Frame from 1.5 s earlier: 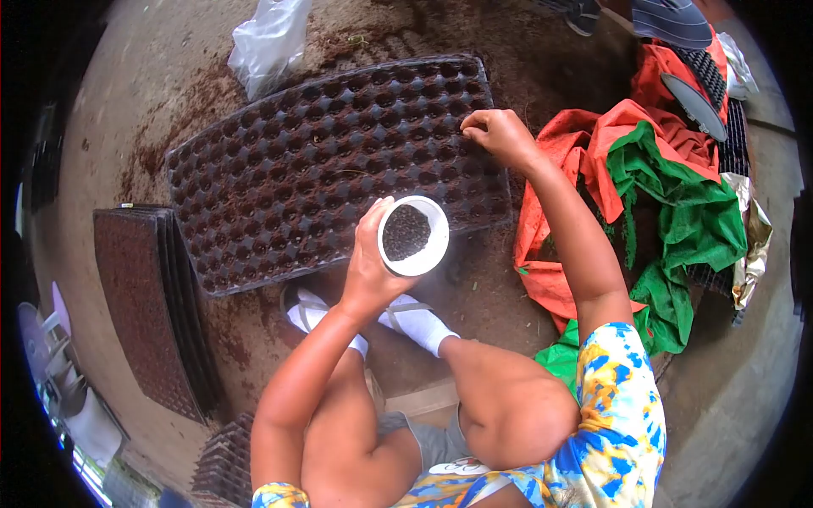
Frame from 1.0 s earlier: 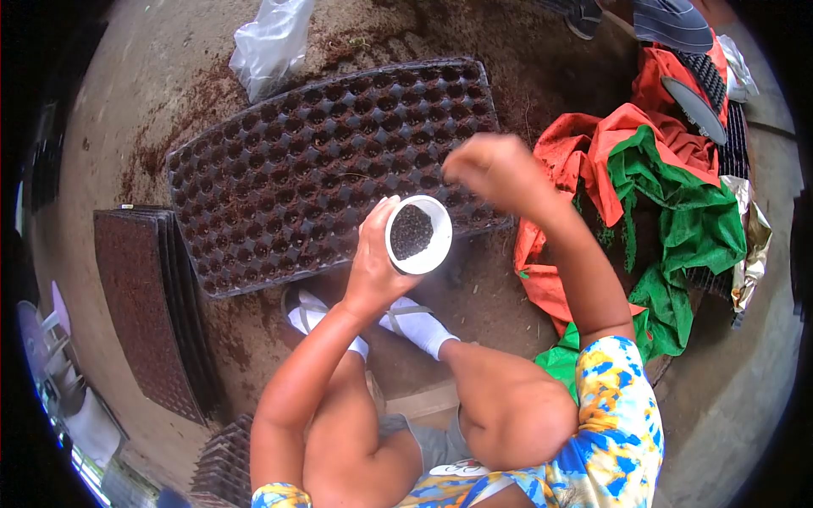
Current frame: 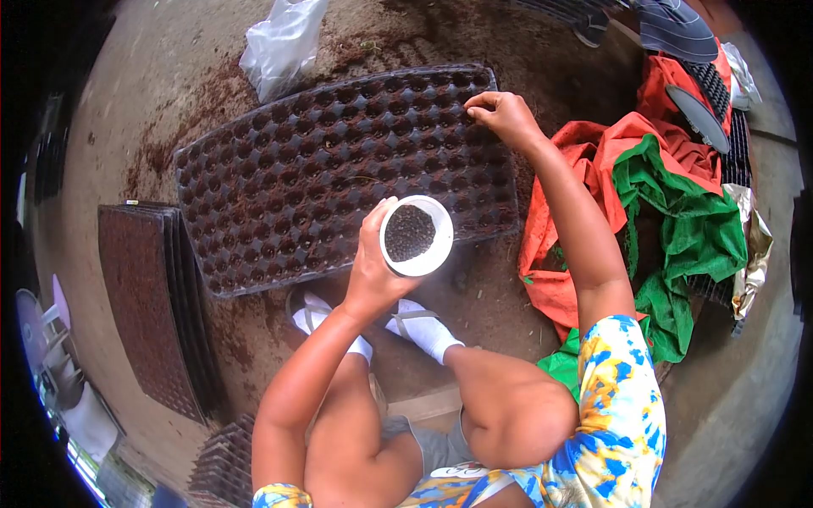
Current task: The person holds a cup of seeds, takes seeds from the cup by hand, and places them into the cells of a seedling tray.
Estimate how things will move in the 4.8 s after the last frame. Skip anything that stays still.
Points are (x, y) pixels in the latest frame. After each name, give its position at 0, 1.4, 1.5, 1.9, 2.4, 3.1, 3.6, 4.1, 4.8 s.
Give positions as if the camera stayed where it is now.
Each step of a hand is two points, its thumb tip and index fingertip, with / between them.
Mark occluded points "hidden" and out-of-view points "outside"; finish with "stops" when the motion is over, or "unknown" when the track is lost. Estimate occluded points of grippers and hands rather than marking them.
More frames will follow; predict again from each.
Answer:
left hand: (430, 266)/(387, 202) (429, 268)/(387, 206) (430, 268)/(387, 205) (439, 265)/(402, 198) (425, 261)/(381, 196) (427, 264)/(382, 199) (436, 266)/(405, 200) (424, 268)/(383, 203) (427, 266)/(387, 201)
right hand: (470, 111)/(468, 105) (467, 86)/(465, 78) (464, 79)/(463, 71) (423, 245)/(416, 236) (468, 102)/(465, 94) (491, 80)/(487, 73) (415, 251)/(408, 238) (492, 98)/(488, 92) (488, 95)/(489, 92)

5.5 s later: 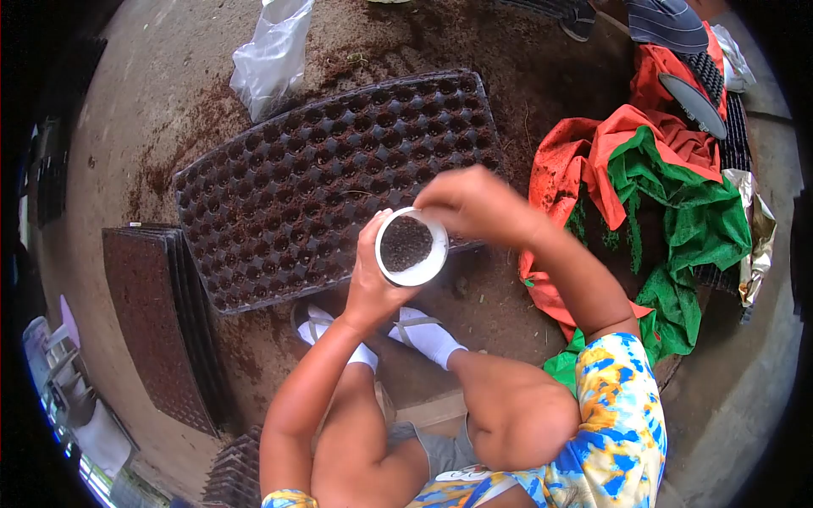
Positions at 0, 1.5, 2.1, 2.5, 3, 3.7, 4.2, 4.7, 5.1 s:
white cup of seeds: (412, 248) (421, 255) (416, 255) (417, 256) (437, 264) (424, 266) stops
left hand: (426, 276)/(383, 214) (440, 287)/(408, 225) (430, 283)/(389, 222) (430, 285)/(390, 222) (444, 293)/(427, 235) (436, 294)/(399, 233) stops
right hand: (430, 213)/(423, 205) (419, 270)/(410, 263) (491, 140)/(488, 135) (497, 165)/(494, 157) (441, 278)/(432, 265) (497, 185)/(495, 180) (504, 188)/(501, 183) (505, 210)/(502, 195) (507, 222)/(504, 212)

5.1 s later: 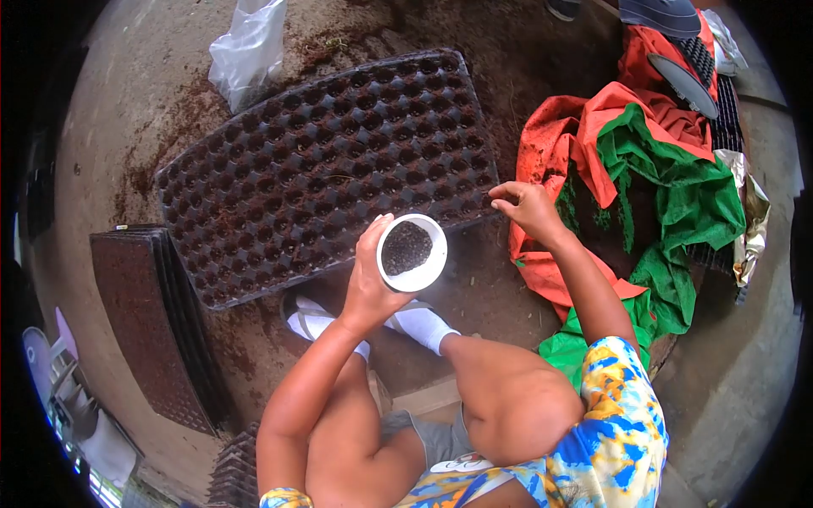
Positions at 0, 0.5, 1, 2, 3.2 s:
white cup of seeds: (412, 253) (431, 265) (424, 262) (425, 263) (387, 272)
left hand: (423, 281)/(387, 220) (439, 291)/(420, 234) (428, 289)/(405, 230) (427, 291)/(405, 232) (406, 304)/(350, 240)
right hand: (494, 201)/(491, 192) (426, 274)/(421, 265) (490, 192)/(490, 187) (494, 179)/(490, 170) (476, 238)/(473, 222)

